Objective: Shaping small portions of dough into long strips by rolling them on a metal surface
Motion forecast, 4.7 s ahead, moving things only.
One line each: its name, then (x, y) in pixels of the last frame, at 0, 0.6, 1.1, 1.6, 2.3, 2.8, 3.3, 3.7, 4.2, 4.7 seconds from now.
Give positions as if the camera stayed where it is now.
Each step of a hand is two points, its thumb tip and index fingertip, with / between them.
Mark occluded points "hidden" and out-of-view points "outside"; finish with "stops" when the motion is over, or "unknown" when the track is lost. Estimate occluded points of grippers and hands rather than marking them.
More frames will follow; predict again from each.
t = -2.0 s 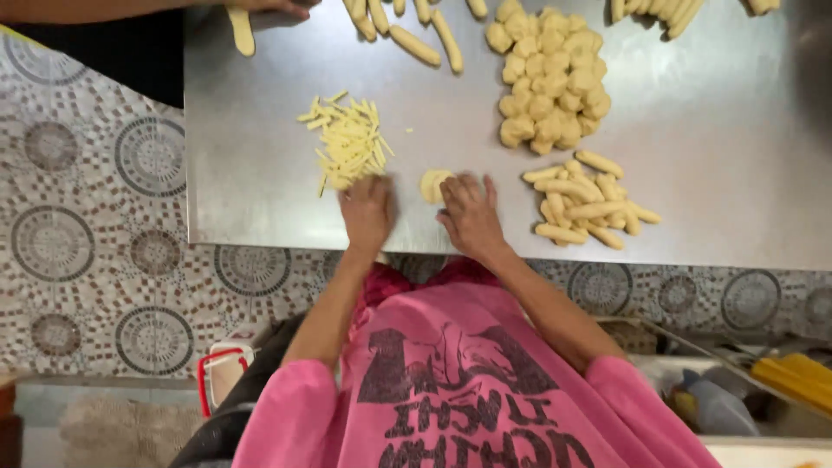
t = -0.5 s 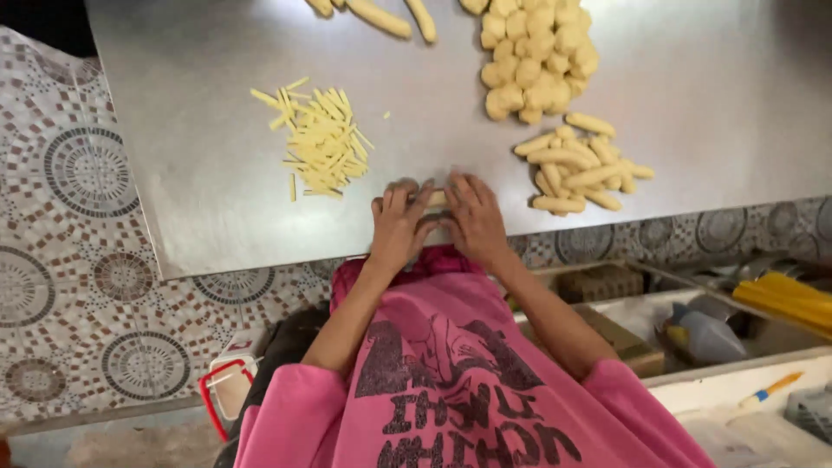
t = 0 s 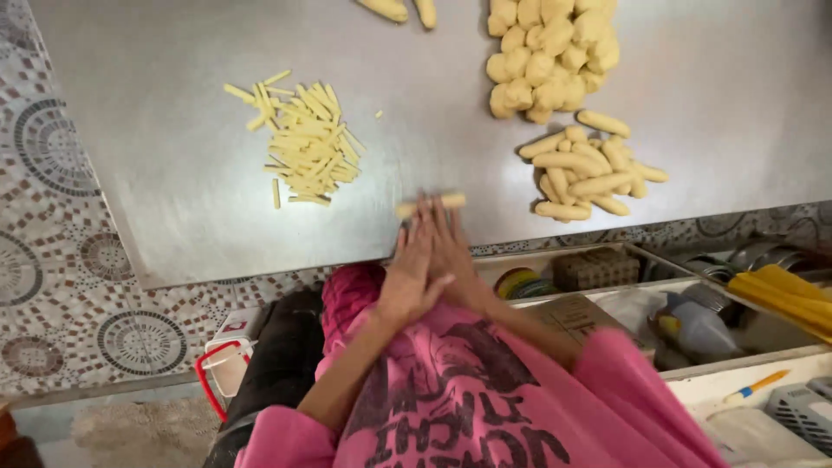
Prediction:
pale dough piece: (432, 204) (441, 178) (437, 191) outside hidden hidden hidden hidden hidden hidden
pale dough piece: hidden hidden hidden hidden (452, 159) (443, 183) (456, 166) (454, 172) (451, 179) (442, 186)
left hand: (458, 273)/(434, 221) (468, 230)/(435, 172) (423, 205)/(412, 188) outside (456, 163)/(435, 140) (373, 168)/(377, 161) (375, 203)/(369, 208) (385, 198)/(386, 196) (448, 192)/(451, 172) (444, 201)/(433, 190)
right hand: (404, 251)/(408, 212) (423, 226)/(435, 169) (451, 197)/(458, 188) outside (484, 127)/(480, 86) (436, 220)/(441, 207) (378, 154)/(376, 131) (392, 147)/(395, 142) (450, 193)/(459, 179) (444, 204)/(454, 188)

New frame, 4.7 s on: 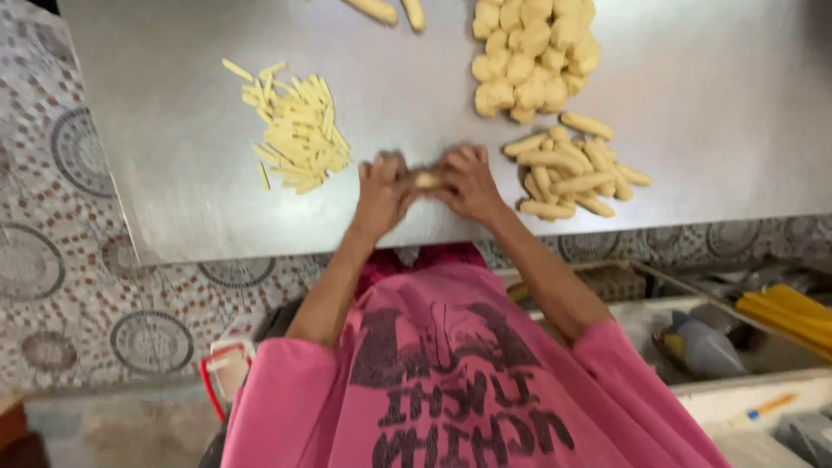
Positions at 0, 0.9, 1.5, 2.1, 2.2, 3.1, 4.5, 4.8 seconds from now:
pale dough piece: (425, 179) (418, 161) (403, 191) (408, 213) (424, 195) (449, 129) (269, 234) (193, 215)
pale dough piece: hidden hidden hidden hidden hidden outside (428, 173) (423, 176)
left hand: (425, 192)/(416, 183) (419, 149)/(398, 115) (329, 238)/(281, 203) (404, 224)/(382, 213) (419, 207)/(408, 188) (461, 130)/(438, 126) (278, 236)/(265, 228) (195, 219)/(182, 200)
right hand: (425, 195)/(437, 182) (419, 158)/(424, 116) (385, 163)/(398, 114) (400, 166)/(404, 151) (428, 183)/(433, 182) outside (437, 200)/(439, 170) (301, 266)/(284, 243)

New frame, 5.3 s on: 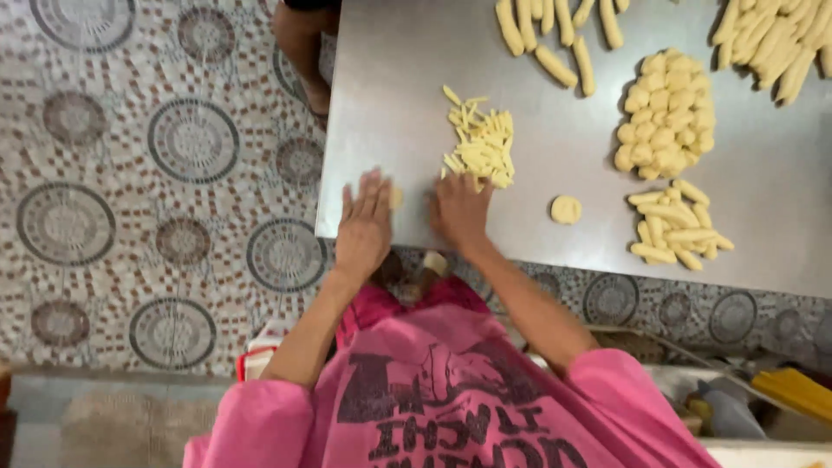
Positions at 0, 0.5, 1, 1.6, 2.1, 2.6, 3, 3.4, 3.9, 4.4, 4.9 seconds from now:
pale dough piece: (393, 198) (382, 195) (380, 193) (357, 184) (376, 181) (373, 208) (369, 207) (451, 178) (548, 80) stops
pale dough piece: (566, 209) (566, 209) (566, 209) (566, 209) (566, 209) (566, 209) (566, 209) (566, 209) (573, 192) (579, 194) (590, 199)
left hand: (386, 208)/(387, 178) (377, 187)/(372, 173) (376, 198)/(372, 192) (321, 217)/(311, 197) (382, 185)/(360, 150) (380, 260)/(370, 198) (351, 219)/(342, 187) (444, 174)/(440, 152) (502, 72)/(511, 62) (512, 101)/(513, 98) (591, 201)/(599, 181)
right hand: (434, 200)/(436, 184) (385, 192)/(389, 188) (383, 193)/(390, 187) (338, 182)/(350, 138) (370, 186)/(370, 143) (375, 249)/(373, 196) (387, 227)/(397, 187) (476, 190)/(476, 178) (592, 175)/(598, 157) (593, 223)/(604, 211) (586, 201)/(591, 200)

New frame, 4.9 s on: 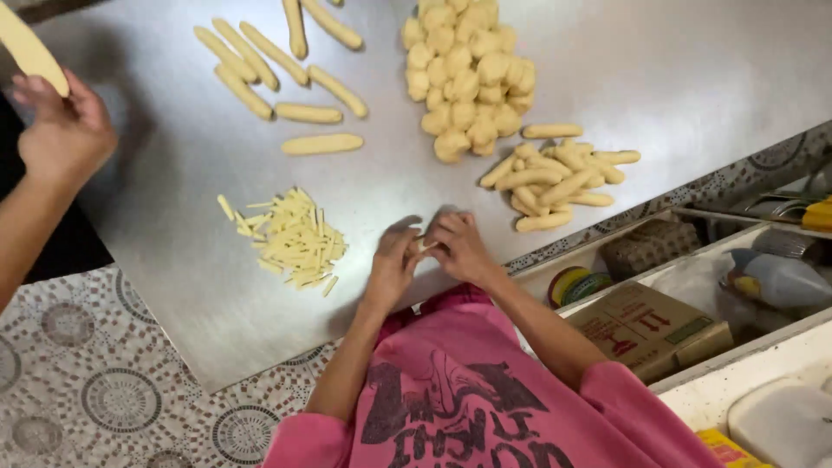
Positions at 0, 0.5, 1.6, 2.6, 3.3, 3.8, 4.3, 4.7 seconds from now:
pale dough piece: (426, 246) (426, 267) (414, 275) (426, 253) (359, 87) stops
pale dough piece: hidden hidden hidden hidden hidden hidden (388, 242) (382, 261)
pale dough piece: hidden hidden hidden hidden hidden hidden (473, 183) (444, 233)
left hand: (424, 252)/(418, 229) (423, 277)/(423, 261) (432, 322)/(401, 279) (417, 262)/(405, 248) (467, 145)/(449, 125) (482, 96)/(476, 68) (390, 255)/(379, 228) (398, 280)/(393, 255)
right hand: (423, 250)/(427, 248) (425, 282)/(428, 263) (394, 316)/(394, 279) (439, 262)/(442, 252) (473, 240)/(471, 224) (490, 82)/(487, 57) (479, 174)/(476, 151) (449, 239)/(435, 241)

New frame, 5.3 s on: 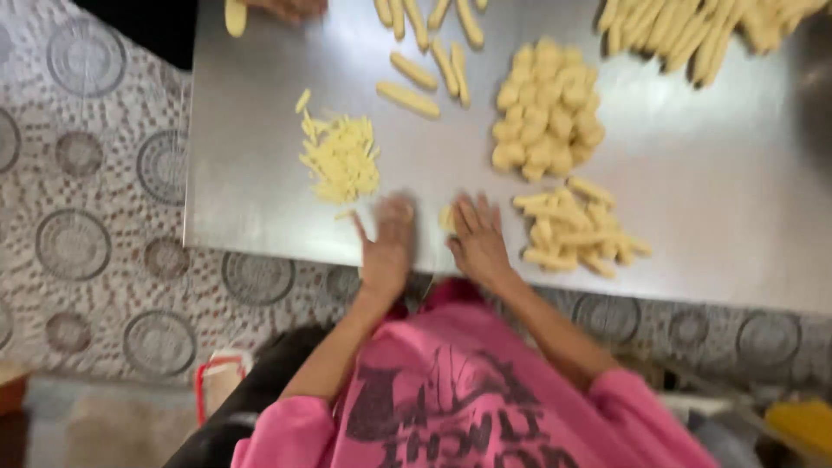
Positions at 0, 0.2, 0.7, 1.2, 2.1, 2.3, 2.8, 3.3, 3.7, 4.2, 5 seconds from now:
pale dough piece: (452, 217) (459, 219) (436, 219) (463, 220) (461, 222) (457, 225) (435, 235) (448, 238) (458, 232) (441, 230) (413, 100)
left hand: (400, 239)/(409, 206) (392, 237)/(394, 207) (358, 220)/(355, 217) (389, 201)/(386, 197) (450, 222)/(455, 215) (455, 226)/(452, 201) (404, 222)/(398, 193) (454, 290)/(445, 242) (477, 270)/(455, 221) (423, 206)/(422, 195) (319, 194)/(313, 190)
right hand: (451, 244)/(455, 208) (403, 242)/(397, 207) (417, 224)/(422, 204) (488, 250)/(490, 234) (462, 228)/(469, 219) (458, 228)/(461, 208) (408, 250)/(429, 212) (431, 281)/(439, 246) (443, 271)/(458, 218) (458, 238)/(460, 230) (414, 98)/(417, 86)

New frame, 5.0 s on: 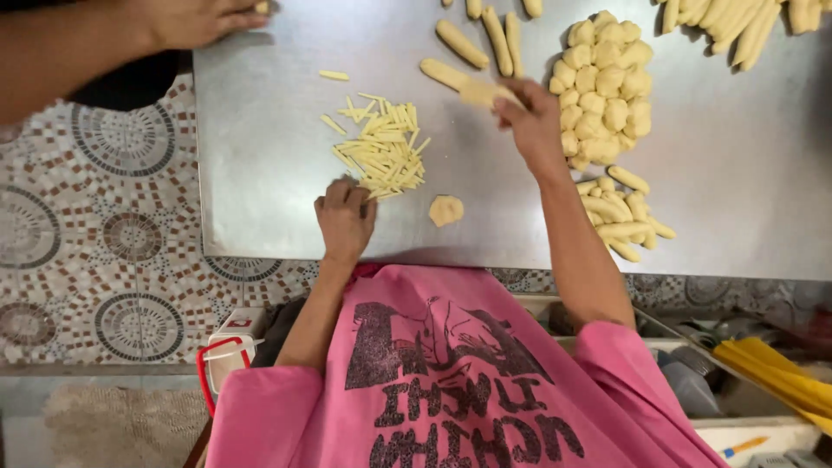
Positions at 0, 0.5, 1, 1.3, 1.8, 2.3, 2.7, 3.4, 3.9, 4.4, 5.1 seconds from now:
pale dough piece: (446, 209) (453, 209) (450, 206) (449, 226) (493, 239) hidden hidden (480, 219) (492, 30) (474, 37) (474, 37)
pale dough piece: (486, 95) (485, 68) stops
left hand: (372, 199)/(366, 194) (451, 211)/(455, 208) (445, 221)/(451, 205) (452, 239)/(452, 223) (489, 252)/(487, 236) (459, 248)/(459, 226) (515, 221)/(493, 178) (485, 245)/(486, 214) (490, 15)/outside (616, 238)/(624, 226) (560, 158)/(569, 133)
right hand: (497, 98)/(497, 82) (464, 209)/(461, 197) (451, 226)/(458, 208) (452, 245)/(457, 226) (485, 259)/(494, 250) (444, 154)/(482, 103) (497, 211)/(495, 174) (492, 249)/(499, 216) (597, 195)/(610, 172) (657, 190)/(679, 168) (575, 256)/(585, 239)

